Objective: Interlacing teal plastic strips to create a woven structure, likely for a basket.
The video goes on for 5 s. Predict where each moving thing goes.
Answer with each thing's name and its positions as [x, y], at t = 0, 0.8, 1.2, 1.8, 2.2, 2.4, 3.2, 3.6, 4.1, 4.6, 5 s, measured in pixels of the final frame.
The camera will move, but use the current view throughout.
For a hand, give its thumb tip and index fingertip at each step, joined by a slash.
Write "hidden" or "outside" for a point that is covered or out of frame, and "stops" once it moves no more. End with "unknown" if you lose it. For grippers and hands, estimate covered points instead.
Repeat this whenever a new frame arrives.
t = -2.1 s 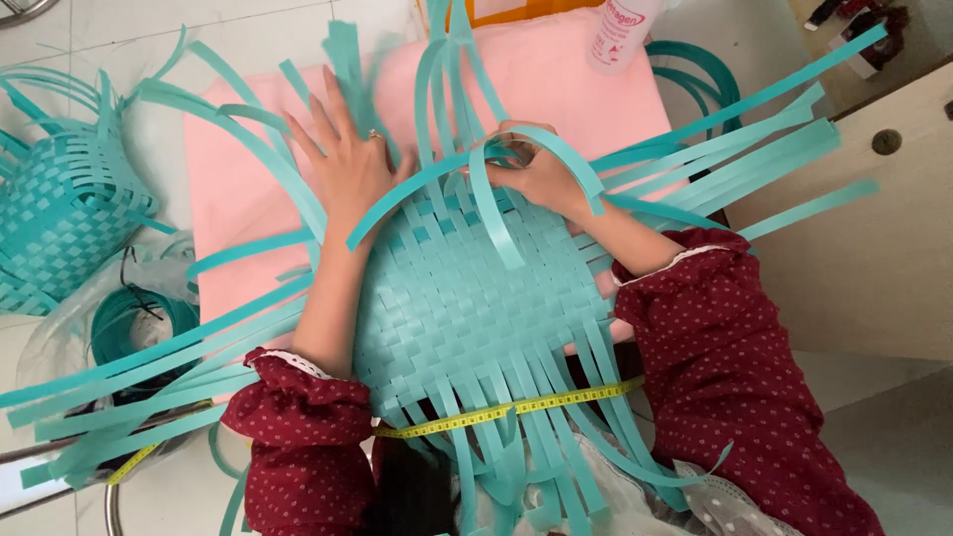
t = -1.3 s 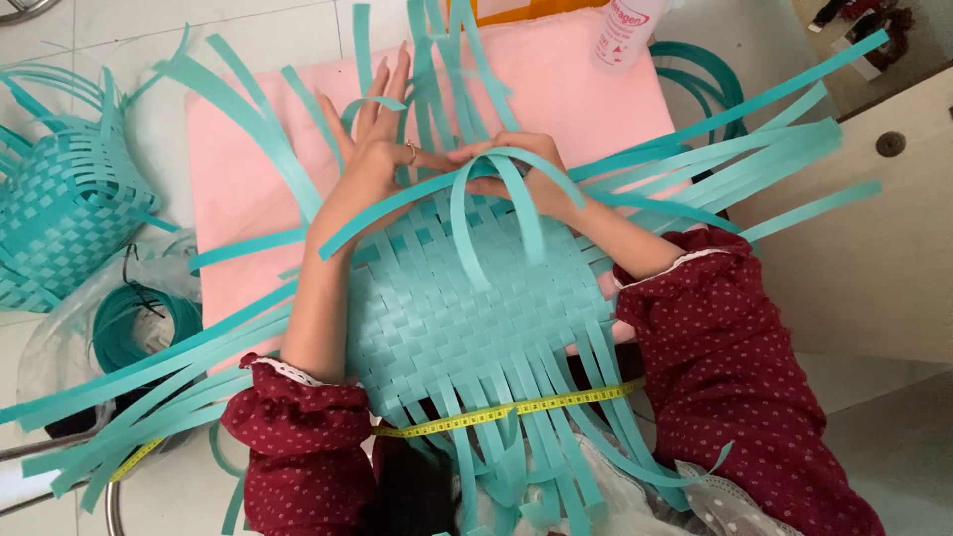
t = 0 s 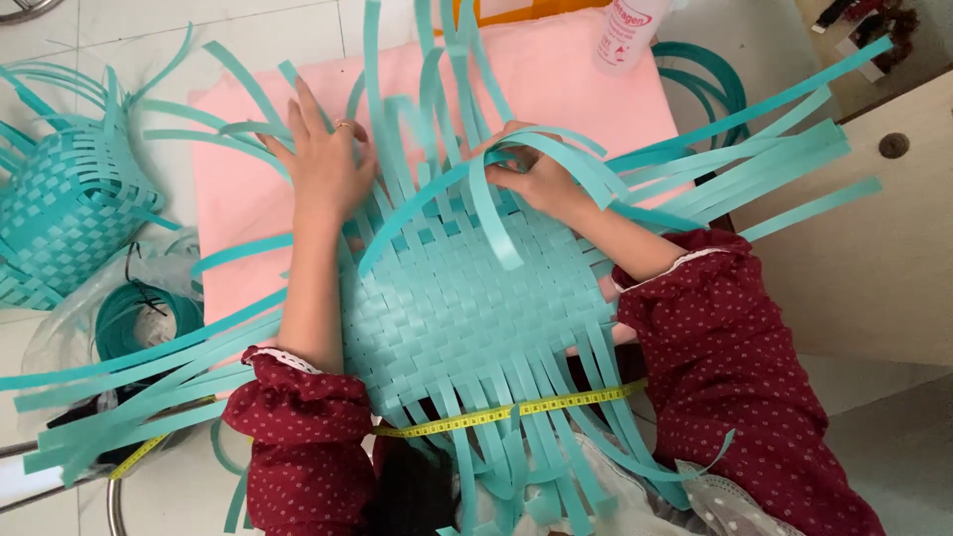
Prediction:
long dark teal plastic strip: [499, 155] [501, 165] [504, 165] [502, 164] [505, 170] stops
left hand: [365, 146]/[358, 153] [382, 153]/[376, 142] [366, 168]/[359, 132] [388, 145]/[366, 141] [432, 162]/[422, 162] [455, 156]/[445, 155] [497, 194]/[504, 150] [348, 126]/[341, 106] [359, 197]/[331, 163] [311, 140]/[298, 92] [375, 196]/[345, 189]
right hand: [477, 169]/[476, 161] [465, 183]/[470, 175] [465, 185]/[469, 173] [467, 184]/[478, 178] [467, 188]/[490, 189] [471, 181]/[496, 185] [489, 148]/[495, 174] [470, 177]/[484, 181] [466, 191]/[484, 186] stops

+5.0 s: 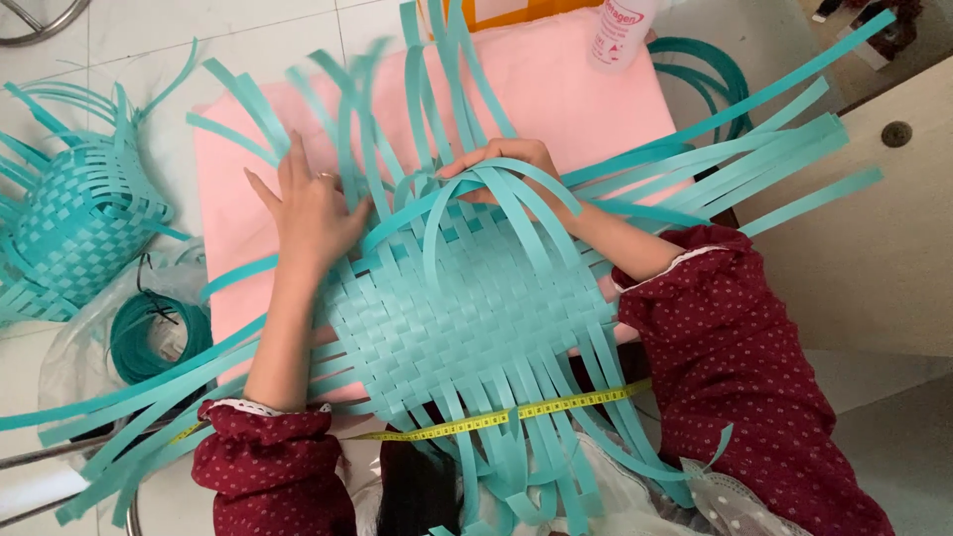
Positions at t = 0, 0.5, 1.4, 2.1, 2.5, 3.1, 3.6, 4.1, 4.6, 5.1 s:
long dark teal plastic strip: [499, 176] [496, 175] [498, 181] [507, 194] [513, 201] [535, 115] [459, 215] [464, 210] stops
left hand: [372, 203]/[342, 196] [324, 168]/[287, 134] [396, 183]/[413, 150] [482, 206]/[484, 159] [479, 200]/[490, 167] [477, 166]/[482, 151] [463, 192]/[478, 157] [285, 201]/[285, 174] [293, 179]/[242, 132] [306, 178]/[268, 179]
right hand: [460, 197]/[478, 190] [459, 196]/[477, 192] [460, 195]/[481, 194] [456, 206]/[486, 209] [469, 193]/[500, 201] [509, 158]/[501, 95] [462, 198]/[415, 204] [478, 187]/[424, 200] [478, 188]/[432, 202] [479, 192]/[434, 203]

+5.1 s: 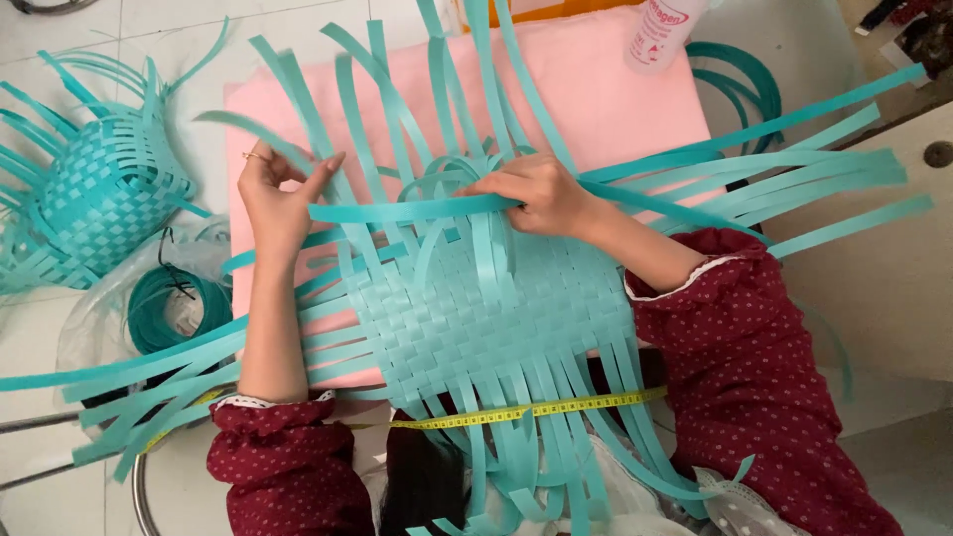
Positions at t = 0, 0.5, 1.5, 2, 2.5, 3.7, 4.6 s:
left hand: [340, 161]/[304, 160] [322, 148]/[325, 150] [328, 164]/[303, 153] [330, 169]/[297, 156] [340, 176]/[323, 178] [346, 172]/[309, 184] [351, 201]/[325, 186]

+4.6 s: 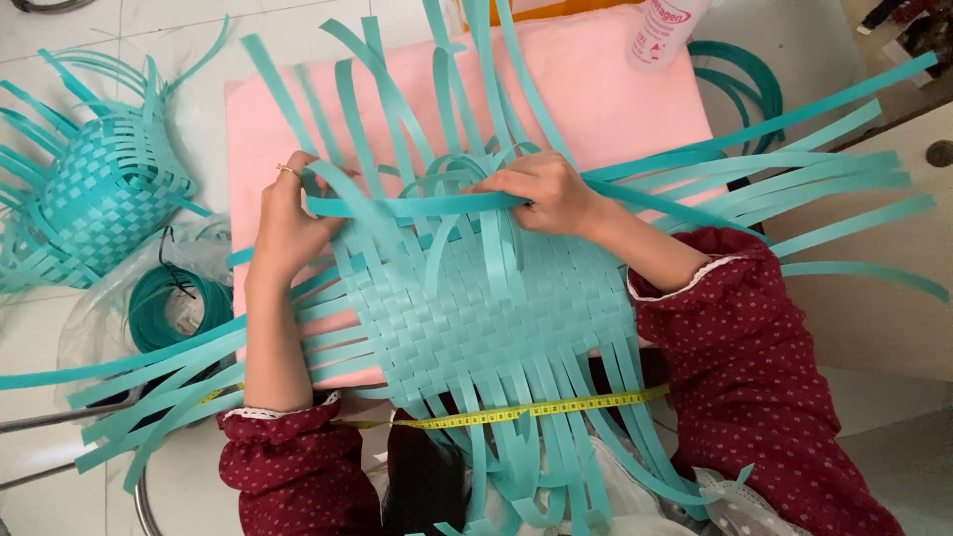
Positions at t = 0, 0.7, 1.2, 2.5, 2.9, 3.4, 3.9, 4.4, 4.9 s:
long dark teal plastic strip: [499, 201] [498, 201] [498, 202] [482, 159] [487, 108] [487, 157] [483, 132] [409, 14] [381, 160]
left hand: [353, 201]/[327, 186] [321, 167]/[352, 174] [328, 182]/[355, 186] [457, 179]/[464, 142] [402, 150]/[407, 149] [473, 171]/[469, 154] [470, 170]/[475, 163] [474, 175]/[486, 164] [479, 178]/[496, 171]
right hand: [514, 181]/[476, 195] [517, 182]/[477, 194] [516, 180]/[474, 194] [492, 162]/[439, 145] [470, 144]/[466, 139] [486, 159]/[447, 165] [483, 177]/[480, 161] [566, 50]/[552, 47] [398, 150]/[402, 163]

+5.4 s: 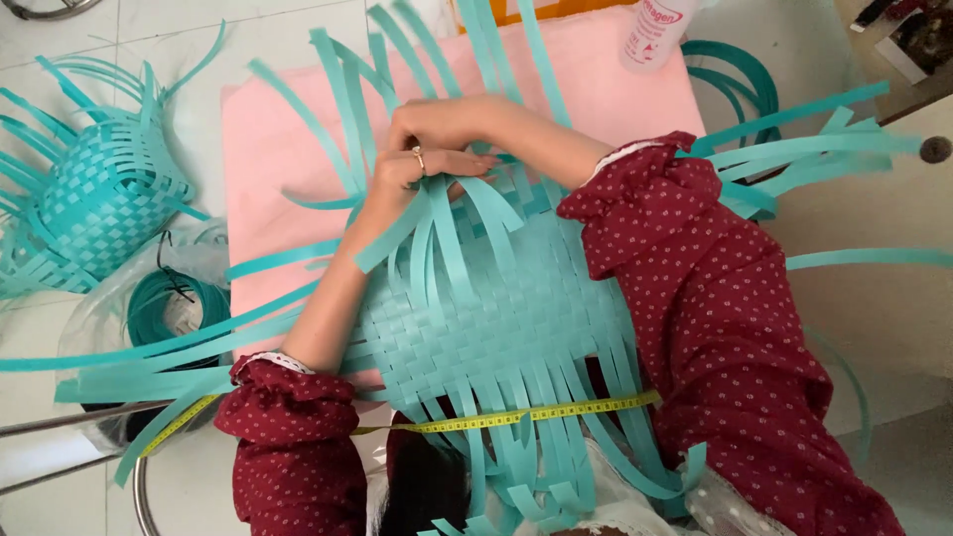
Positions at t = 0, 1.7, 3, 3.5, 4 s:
long dark teal plastic strip: [484, 149] hidden [469, 192] [460, 188] [457, 184]
left hand: [470, 175]/[483, 167] [464, 170]/[474, 161] [442, 139]/[436, 108] [313, 199]/[259, 118] [282, 221]/[284, 234]

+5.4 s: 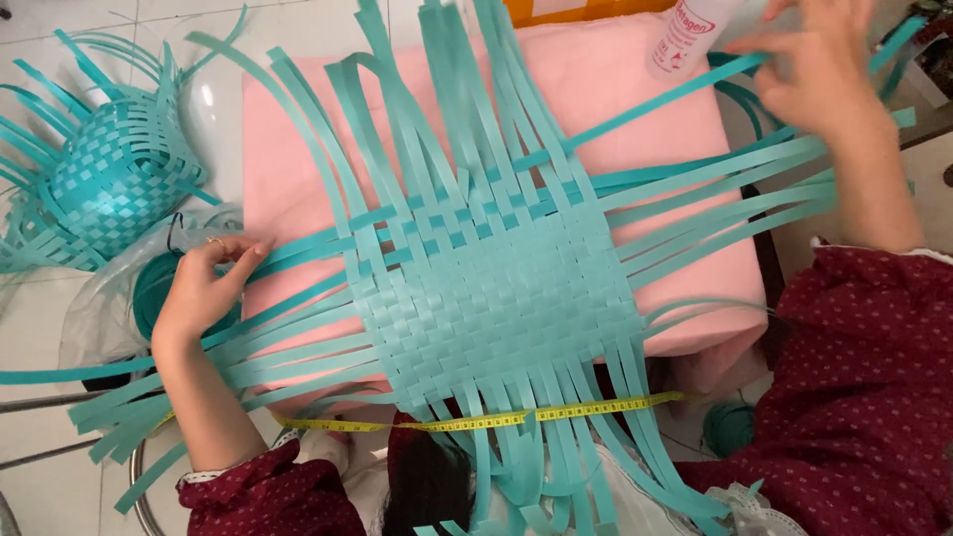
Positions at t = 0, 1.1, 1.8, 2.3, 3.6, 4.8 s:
light teal woven strip panel: [491, 295] [493, 299] [492, 294] [492, 293] [485, 300] [466, 305]
long dark teal plastic strip: [499, 173] [475, 191] [471, 170] [477, 164] [444, 184] [475, 180]
left hand: [265, 246]/[273, 251] [346, 199]/[336, 195] [351, 194]/[319, 190] [354, 194]/[292, 192] [339, 186]/[287, 192] [314, 167]/[311, 174]
right hand: [776, 61]/[734, 53] [448, 182]/[449, 172] [455, 191]/[453, 170] [453, 194]/[468, 171] [423, 165]/[421, 155] [336, 210]/[334, 196]

